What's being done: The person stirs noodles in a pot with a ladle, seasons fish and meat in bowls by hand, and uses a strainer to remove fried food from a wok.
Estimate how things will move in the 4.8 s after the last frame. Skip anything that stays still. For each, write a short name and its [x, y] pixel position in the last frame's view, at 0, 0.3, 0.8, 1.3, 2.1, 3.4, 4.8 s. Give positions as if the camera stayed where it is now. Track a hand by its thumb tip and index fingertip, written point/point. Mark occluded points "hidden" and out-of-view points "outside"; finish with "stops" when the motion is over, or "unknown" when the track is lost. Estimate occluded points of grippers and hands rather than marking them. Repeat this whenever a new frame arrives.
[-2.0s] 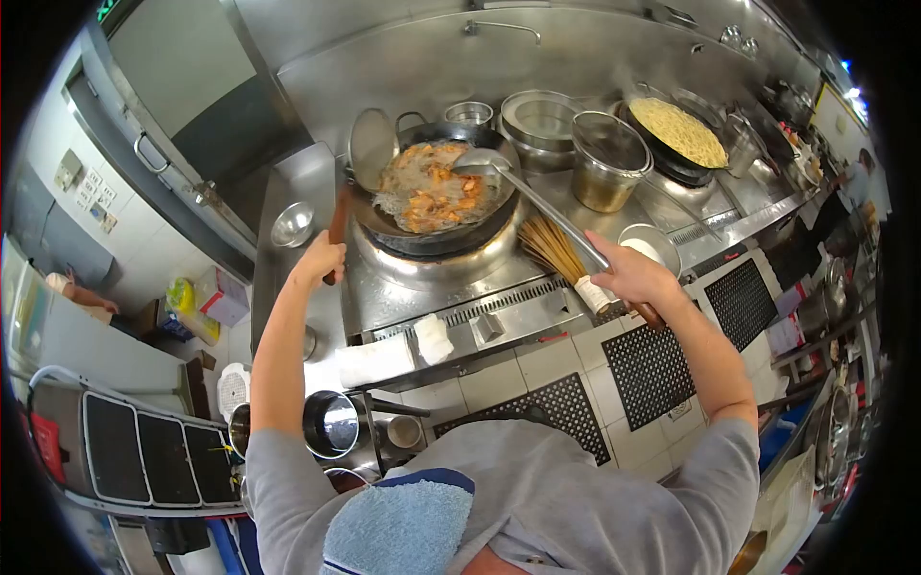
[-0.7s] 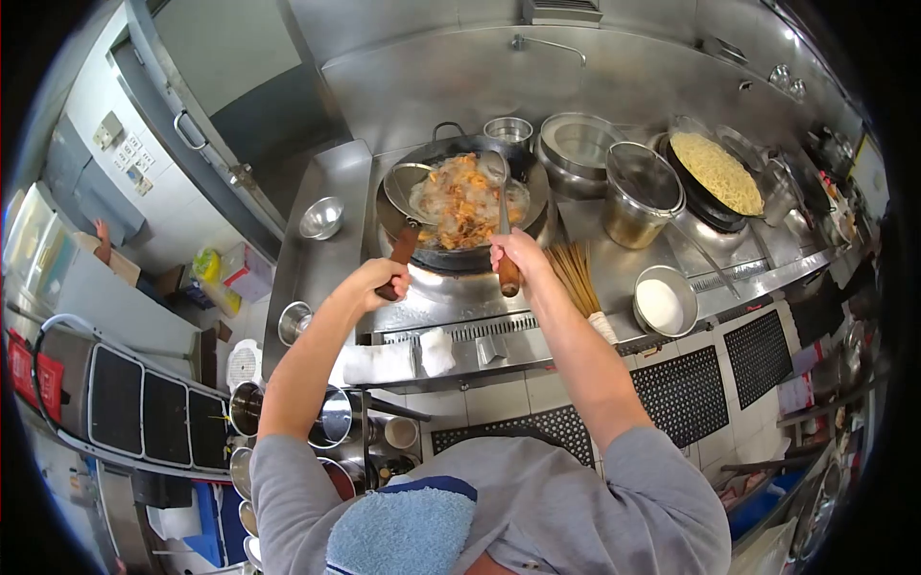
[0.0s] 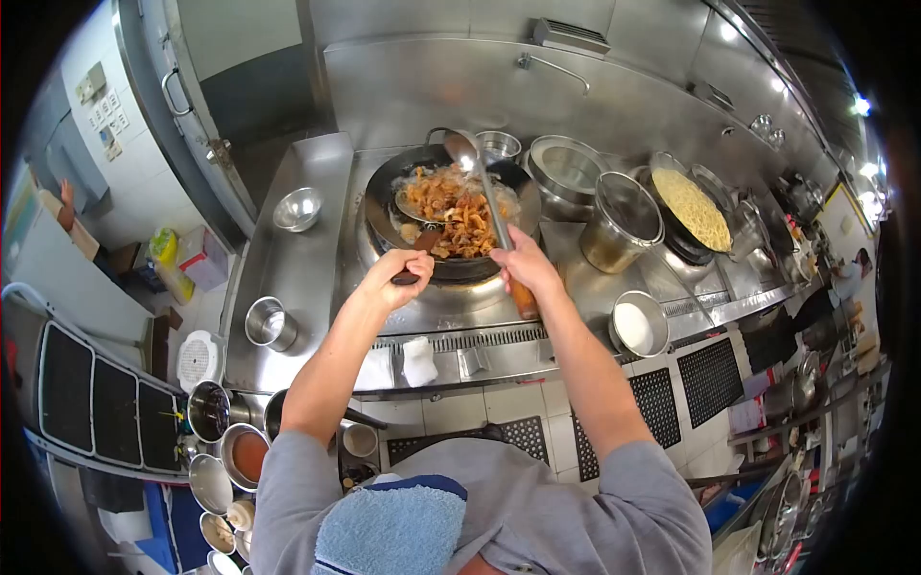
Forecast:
long metal ladle with wooden grip: [494, 216] [502, 200] [493, 223] [515, 226] [588, 260] [380, 375] [380, 375]
large strainer with wooden handle: [429, 230] [428, 212] [448, 212] [438, 219] [478, 181] [451, 220] [424, 190]
wire mesh skimmer with metal handle: [629, 210] [629, 210] [629, 210] [629, 210] [629, 210] [629, 210] [486, 212]
fried meat pieces: [449, 206] [438, 186] [446, 187] [450, 184] [480, 144] [464, 182] [437, 149]
left hand: [423, 251]/[419, 256] [431, 255]/[430, 256] [440, 245]/[443, 251] [415, 305]/[420, 295] [451, 245]/[459, 244] [388, 280]/[405, 276] [405, 280]/[412, 262]
right hand: [492, 252]/[492, 232] [500, 231]/[502, 215] [502, 267]/[503, 235] [519, 289]/[533, 249] [593, 317]/[602, 282] [416, 419]/[404, 394] [572, 245]/[560, 243]

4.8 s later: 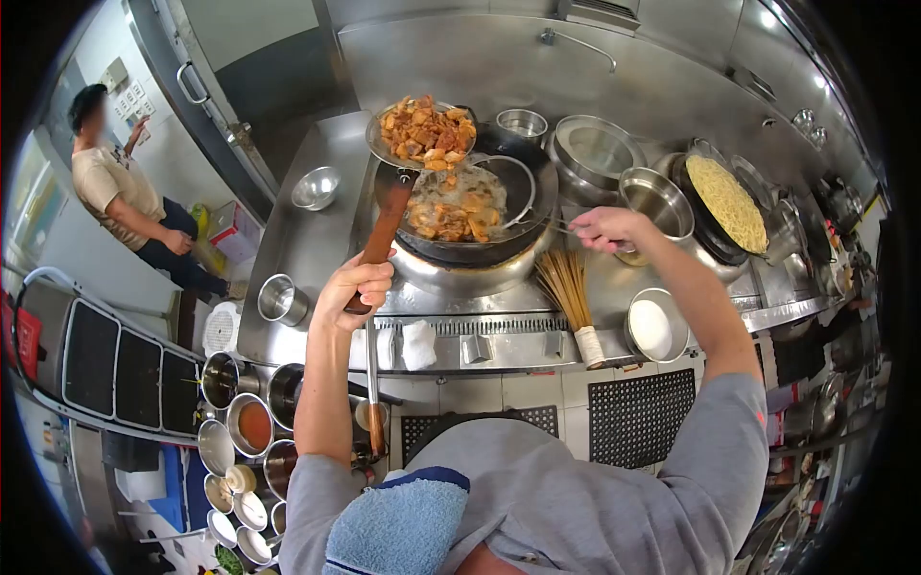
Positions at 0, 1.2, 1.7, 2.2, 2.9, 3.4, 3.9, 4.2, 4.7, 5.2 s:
large strainer with wooden handle: [406, 175] [476, 202] [460, 204] [441, 216] [437, 174] [469, 140] [417, 153] [413, 150] [431, 150] [430, 152]
wire mesh skimmer with metal handle: [501, 194] [497, 123] [488, 116] [486, 106] [549, 142] [514, 164] [464, 198] [475, 186] [463, 187] [478, 189]
fried meat pieces: [424, 131] [496, 160] [478, 167] [461, 176] [461, 132] [494, 101] [438, 113] [434, 109] [455, 110] [455, 114]
left hand: [383, 268]/[394, 250] [448, 274]/[453, 264] [431, 276]/[441, 268] [408, 294]/[422, 283] [387, 249]/[403, 241] [410, 206]/[432, 199] [380, 228]/[395, 218] [378, 227]/[393, 217] [386, 225]/[403, 215] [381, 230]/[401, 220]
right hand: [581, 235]/[569, 232] [562, 250]/[561, 214] [556, 260]/[556, 222] [568, 256]/[569, 218] [578, 247]/[581, 223] [578, 225]/[578, 229] [548, 238]/[548, 239] [538, 229]/[537, 237] [515, 235]/[513, 245] [536, 248]/[536, 249]

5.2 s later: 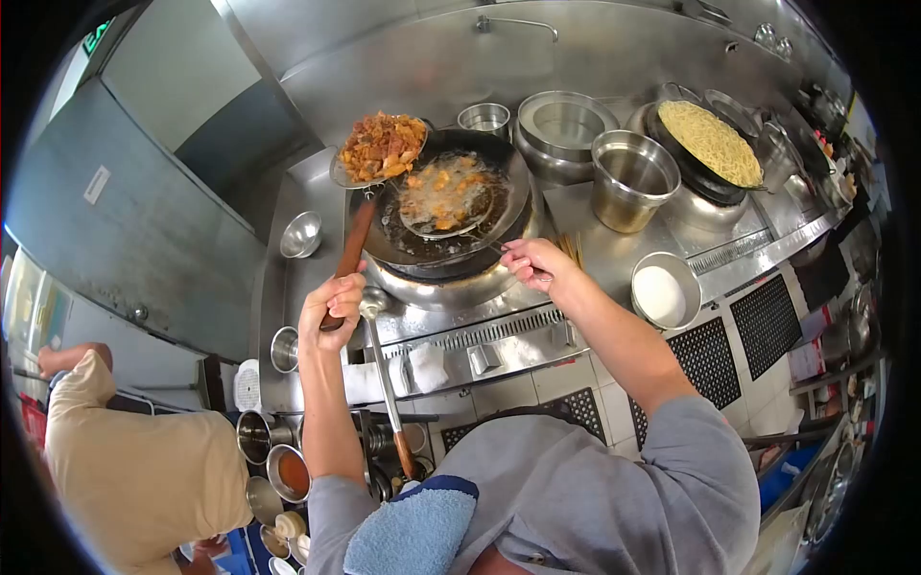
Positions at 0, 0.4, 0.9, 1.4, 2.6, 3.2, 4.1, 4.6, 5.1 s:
large strainer with wooden handle: [370, 191] [368, 193] [367, 190] [394, 171] [568, 103] [648, 164] [643, 177] [645, 182] [650, 162]
wire mesh skimmer with metal handle: [448, 201] [446, 197] [444, 183] [458, 179] [600, 127] [661, 181] stops
fried meat pieces: [383, 145] [382, 145] [381, 145] [407, 125] [568, 65] [648, 133] [645, 138] [646, 137] [645, 126]
left hand: [344, 281]/[361, 265] [342, 279]/[359, 263] [343, 280]/[359, 263] [362, 263]/[383, 246] [548, 174]/[571, 167] [647, 227]/[655, 222] [644, 240]/[655, 243] [649, 253]/[662, 253] [655, 230]/[669, 227]
right hand: [512, 250]/[511, 251] [501, 247]/[499, 249] [505, 241]/[500, 241] [514, 254]/[510, 251] [646, 221]/[637, 206] [689, 247]/[681, 236] [680, 441]/[675, 436] [695, 468]/[690, 464] [714, 405]/[707, 398]

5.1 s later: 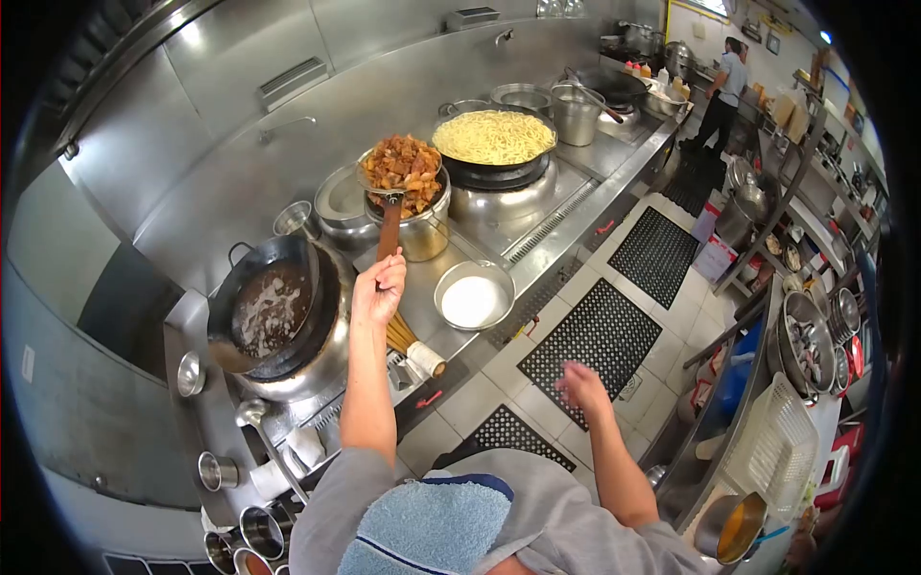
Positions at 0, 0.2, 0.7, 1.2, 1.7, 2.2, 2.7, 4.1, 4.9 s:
left hand: [385, 258]/[398, 249] [380, 250]/[393, 240] [393, 260]/[402, 250] [402, 269]/[414, 266] [375, 282]/[414, 281] [463, 435]/[459, 414] [453, 423]/[447, 400] [471, 454]/[472, 452] [460, 456]/[456, 457]
right hand: [569, 367]/[562, 364] [519, 257]/[509, 263] [444, 254]/[449, 251] [464, 243]/[457, 255] [535, 321]/[527, 318] [592, 514]/[591, 519] [550, 557]/[555, 556] [558, 548]/[557, 551] [621, 450]/[620, 453]

